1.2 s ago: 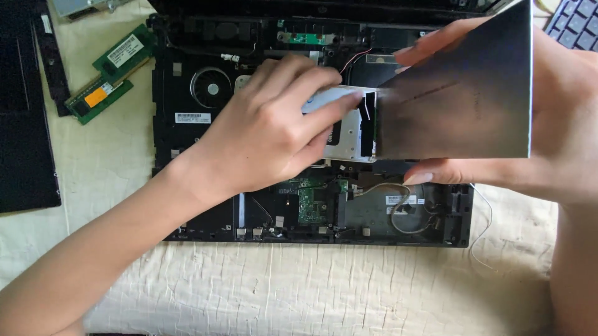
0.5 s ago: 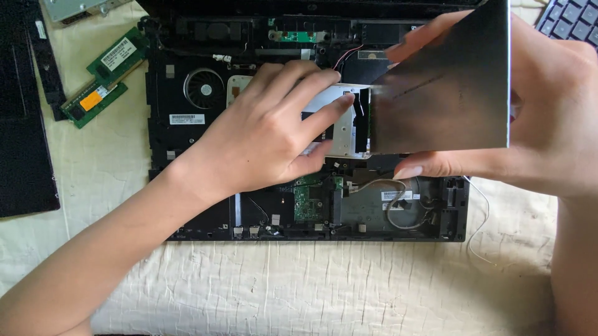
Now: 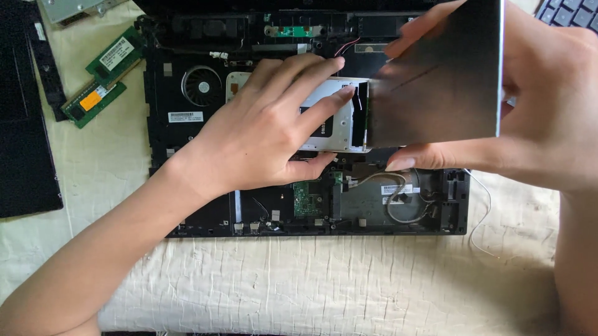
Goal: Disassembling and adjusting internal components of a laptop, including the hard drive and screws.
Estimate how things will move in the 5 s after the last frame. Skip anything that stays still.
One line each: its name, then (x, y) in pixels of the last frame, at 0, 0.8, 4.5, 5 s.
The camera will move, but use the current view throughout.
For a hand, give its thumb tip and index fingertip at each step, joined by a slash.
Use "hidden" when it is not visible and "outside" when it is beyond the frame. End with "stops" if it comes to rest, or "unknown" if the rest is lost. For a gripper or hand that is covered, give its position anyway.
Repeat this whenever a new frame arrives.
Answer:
thin silver metal-backed display panel: (437, 84) (447, 82) (417, 117) (417, 117)
left hand: (338, 155)/(344, 95) (348, 146)/(341, 95) (315, 144)/(329, 88) (309, 139)/(325, 84)
right hand: (388, 168)/(409, 40) (401, 165)/(420, 40) unknown

